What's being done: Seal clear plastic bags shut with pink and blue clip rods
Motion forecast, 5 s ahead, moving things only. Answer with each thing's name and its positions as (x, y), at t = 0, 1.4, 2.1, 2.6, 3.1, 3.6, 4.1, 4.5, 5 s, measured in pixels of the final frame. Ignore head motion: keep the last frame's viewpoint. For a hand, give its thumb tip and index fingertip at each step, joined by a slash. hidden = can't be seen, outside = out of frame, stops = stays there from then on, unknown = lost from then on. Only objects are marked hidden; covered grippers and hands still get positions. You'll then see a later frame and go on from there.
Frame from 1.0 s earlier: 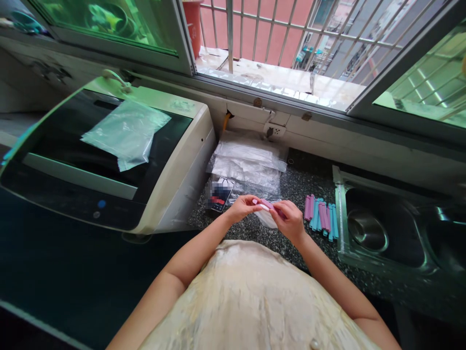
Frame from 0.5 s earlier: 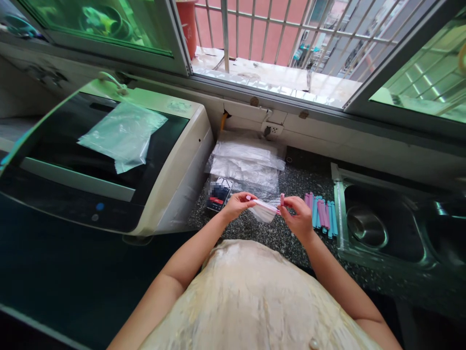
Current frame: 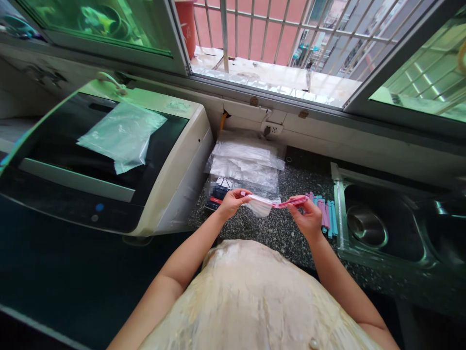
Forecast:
pink sealing clip rod: (277, 205) (285, 205) (286, 207) (285, 209) (287, 207) (295, 205) (286, 207) stops
left hand: (251, 198)/(250, 194) (259, 198)/(257, 194) (259, 198)/(258, 194) (259, 200)/(258, 193) (258, 200)/(256, 203) (252, 192)/(249, 197) (249, 184)/(250, 189) (253, 186)/(254, 191) (253, 189)/(253, 195)
right hand: (289, 204)/(289, 202) (289, 207)/(290, 204) (282, 208)/(283, 205) (281, 210)/(282, 207) (282, 208)/(285, 206) (287, 205)/(290, 203) (281, 208)/(283, 206) (279, 209)/(283, 203) (291, 212)/(291, 209)

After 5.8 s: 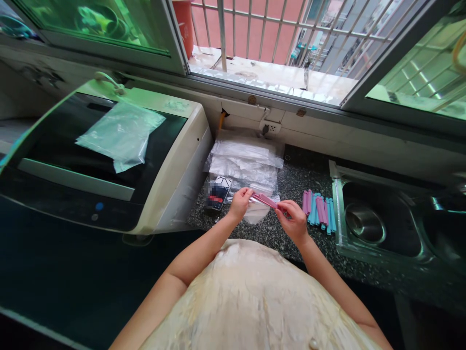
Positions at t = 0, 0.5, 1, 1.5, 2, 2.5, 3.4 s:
left hand: (255, 188)/(254, 194) (256, 189)/(254, 195) (254, 187)/(254, 193) (261, 194)/(256, 193) (265, 200)/(259, 199) stops
right hand: (277, 209)/(275, 207) (273, 211)/(270, 209) (270, 211)/(269, 209) (268, 212)/(268, 209) (265, 211)/(264, 212) unknown

